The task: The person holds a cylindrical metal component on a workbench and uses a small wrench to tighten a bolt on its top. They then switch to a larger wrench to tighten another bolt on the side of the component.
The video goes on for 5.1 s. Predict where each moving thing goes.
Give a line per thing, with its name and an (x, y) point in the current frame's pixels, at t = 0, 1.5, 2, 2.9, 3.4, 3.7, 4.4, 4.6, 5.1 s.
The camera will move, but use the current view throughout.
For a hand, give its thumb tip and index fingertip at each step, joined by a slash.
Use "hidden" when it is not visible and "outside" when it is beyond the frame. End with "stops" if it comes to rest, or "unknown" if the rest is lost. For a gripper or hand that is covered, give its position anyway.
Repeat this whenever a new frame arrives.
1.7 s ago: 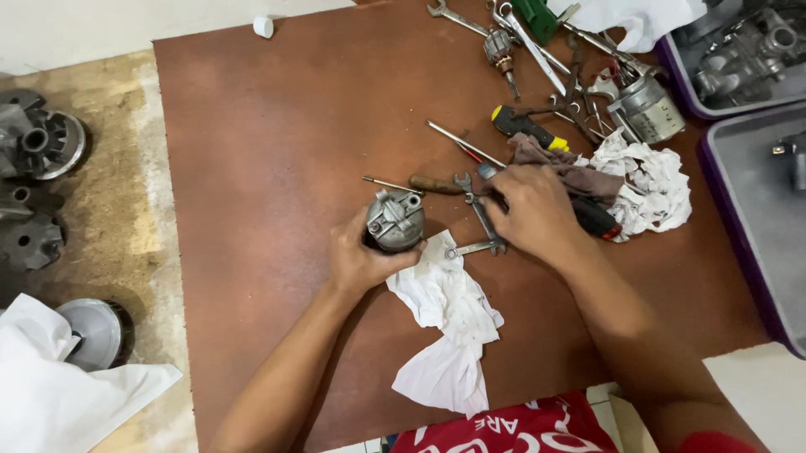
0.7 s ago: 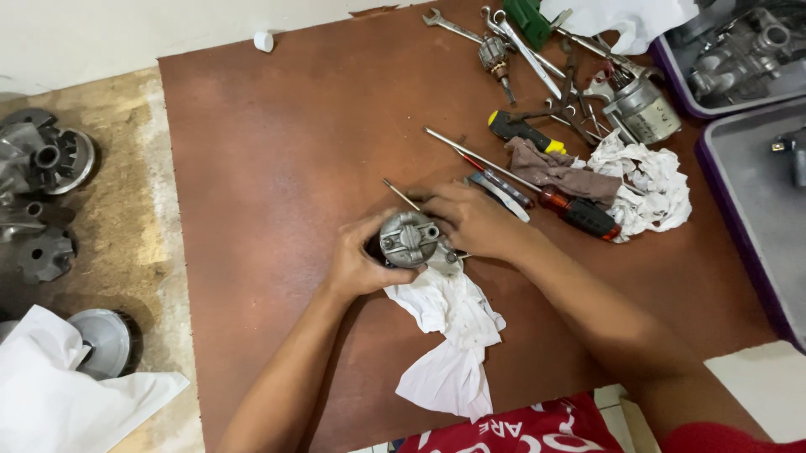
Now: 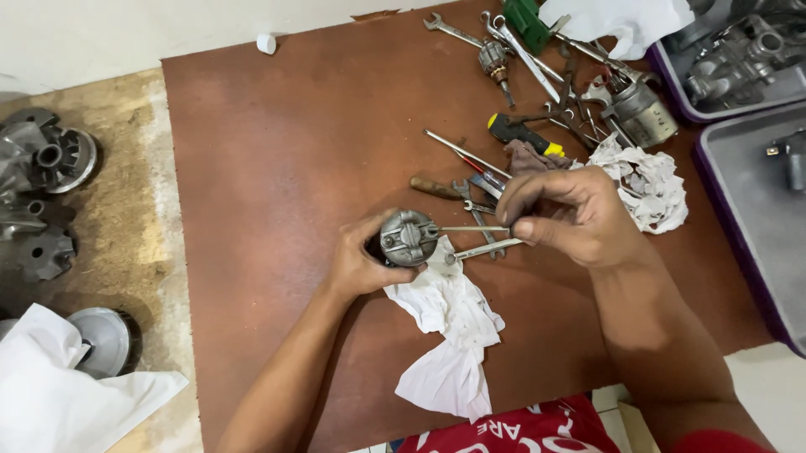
cylindrical metal starter motor: (407, 238) (402, 236) (399, 235) (400, 230) (410, 214) (405, 227) (397, 230) stops
long thin bolt: (476, 228) (431, 227) (420, 221) hidden hidden hidden hidden hidden hidden
left hand: (416, 268)/(403, 220) (421, 268)/(407, 216) (421, 268)/(407, 222) (423, 266)/(408, 228) (373, 225)/(384, 201) (393, 238)/(398, 212) (394, 245)/(396, 222) stops
right hand: (514, 230)/(510, 221) (427, 241)/(431, 222) (423, 229)/(423, 230) (409, 259)/(412, 205) (424, 226)/(441, 189) (404, 248)/(426, 207) (420, 226)/(424, 216) (413, 227)/(423, 214) (420, 218)/(424, 213)

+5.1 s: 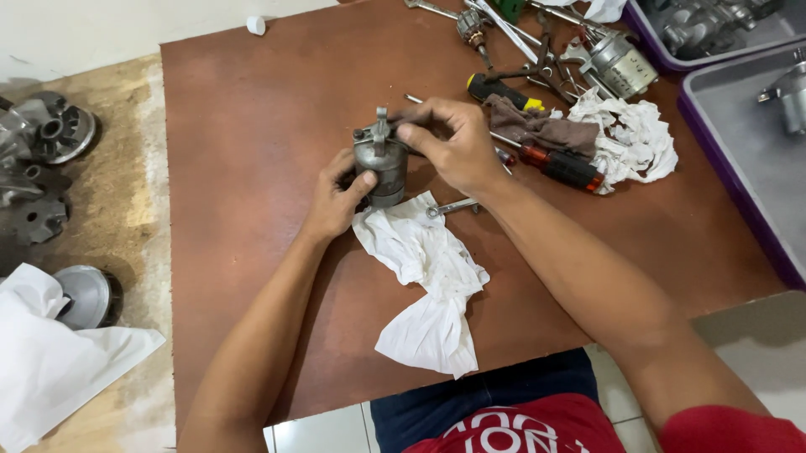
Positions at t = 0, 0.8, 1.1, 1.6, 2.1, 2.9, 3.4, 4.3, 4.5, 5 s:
cylindrical metal starter motor: (380, 162) (376, 165) (376, 163) (379, 167) (378, 166) (381, 169) (363, 154) (357, 171) stops
left hand: (375, 176)/(380, 162) (383, 175)/(381, 156) (381, 175)/(380, 152) (389, 188)/(383, 144) (385, 183)/(381, 152) (392, 182)/(379, 139) (312, 134)/(361, 139) (303, 153)/(359, 148) (312, 148)/(364, 147) (305, 145)/(363, 139)
right hand: (398, 132)/(402, 127) (404, 125)/(398, 114) (410, 145)/(396, 150) (389, 168)/(385, 178) (385, 157)/(389, 177) (360, 225)/(375, 170) (369, 203)/(388, 134) (360, 216)/(370, 144) (354, 216)/(381, 136) (358, 210)/(387, 161)

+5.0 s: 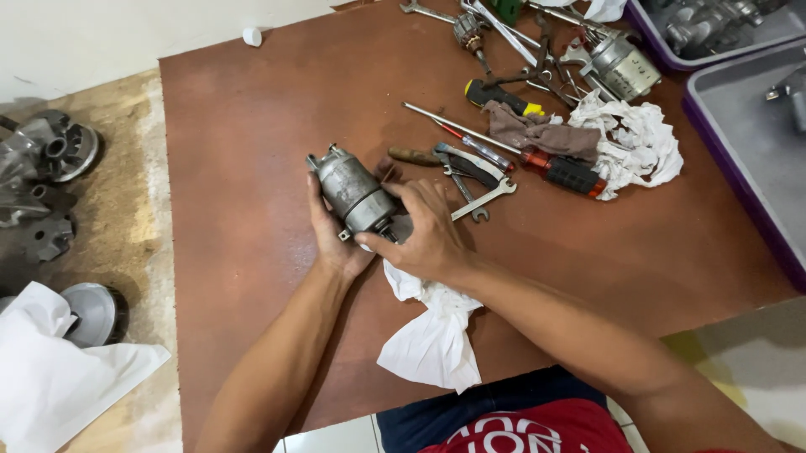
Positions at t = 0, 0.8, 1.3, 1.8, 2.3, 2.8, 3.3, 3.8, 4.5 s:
cylindrical metal starter motor: (354, 194) (375, 202) (378, 202) (358, 204) (352, 207) (350, 205) (348, 201) (345, 202) (360, 202)
left hand: (302, 172)/(361, 163) (327, 183)/(385, 172) (330, 183)/(388, 178) (322, 185)/(360, 177) (336, 193)/(367, 179) (340, 202)/(369, 190) (339, 199)/(373, 183) (371, 220)/(356, 198) (393, 227)/(375, 193)
right hand: (355, 238)/(383, 188) (390, 169)/(360, 153) (384, 162)/(360, 171) (368, 239)/(377, 178) (362, 247)/(377, 189) (356, 242)/(369, 178) (356, 241)/(370, 180) (359, 255)/(365, 182) (369, 141)/(355, 152)

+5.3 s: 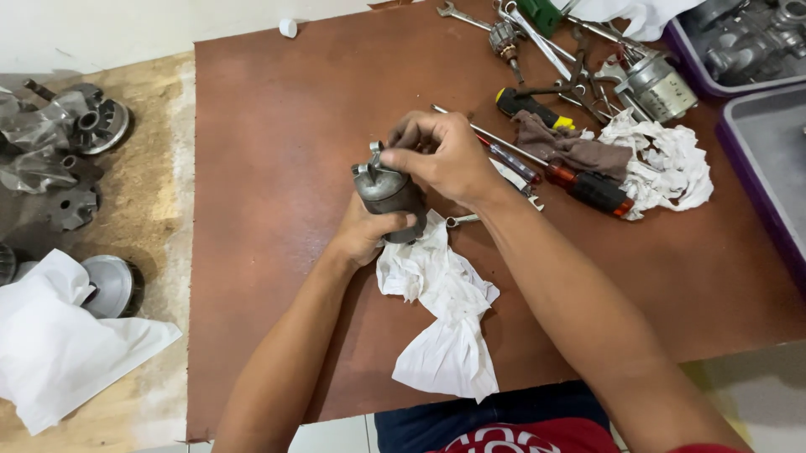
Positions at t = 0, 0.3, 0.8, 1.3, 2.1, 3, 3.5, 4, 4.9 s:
right hand: (382, 163)/(397, 160) (386, 159)/(394, 159) (384, 161)/(392, 154) (385, 162)/(394, 155) (386, 159)/(397, 152) (385, 162)/(397, 159) (444, 148)/(438, 140) (507, 182)/(501, 179) (487, 196)/(491, 179)

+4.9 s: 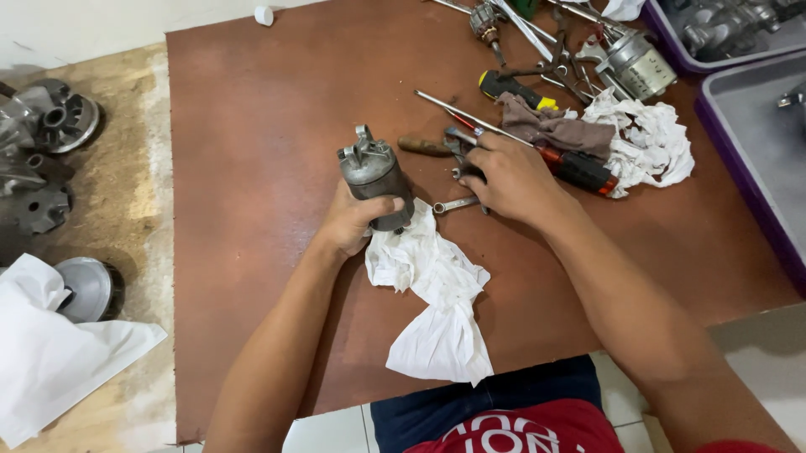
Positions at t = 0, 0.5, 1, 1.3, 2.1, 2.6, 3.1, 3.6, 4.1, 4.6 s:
small silver wrench: (469, 138) (471, 135) (480, 152) (475, 148) (465, 138) (426, 135) (398, 137) (400, 144) (414, 133) (411, 137)
left hand: (412, 210)/(399, 184) (412, 211)/(399, 185) (414, 212)/(400, 185) (413, 211)/(398, 184) (412, 211)/(400, 183) (414, 213)/(403, 187) (397, 213)/(402, 186) stops
right hand: (470, 185)/(474, 167) (465, 173)/(476, 160) (482, 148)/(471, 134) (479, 136)/(472, 126) (476, 162)/(480, 164) (441, 140)/(426, 132) (409, 142)/(390, 137) (416, 151)/(397, 142) (420, 146)/(395, 138) (412, 157)/(393, 146)

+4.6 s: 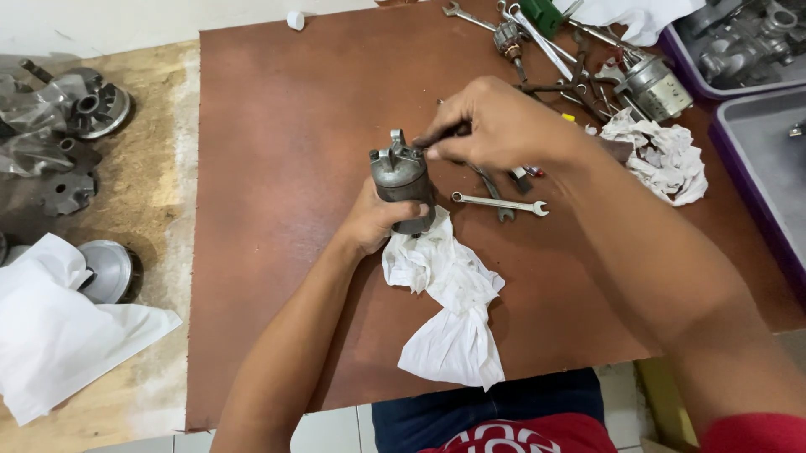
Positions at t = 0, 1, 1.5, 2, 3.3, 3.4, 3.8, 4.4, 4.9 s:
small silver wrench: (443, 136) (440, 127) hidden hidden (352, 130) (351, 135) (354, 134) (350, 137) (352, 130)
right hand: (440, 157)/(423, 146) (435, 148)/(414, 142) (435, 148)/(408, 146) (431, 154)/(430, 160) (392, 151)/(401, 145) (386, 152)/(402, 148) (378, 159)/(404, 146) (386, 156)/(398, 146) (394, 149)/(402, 145)

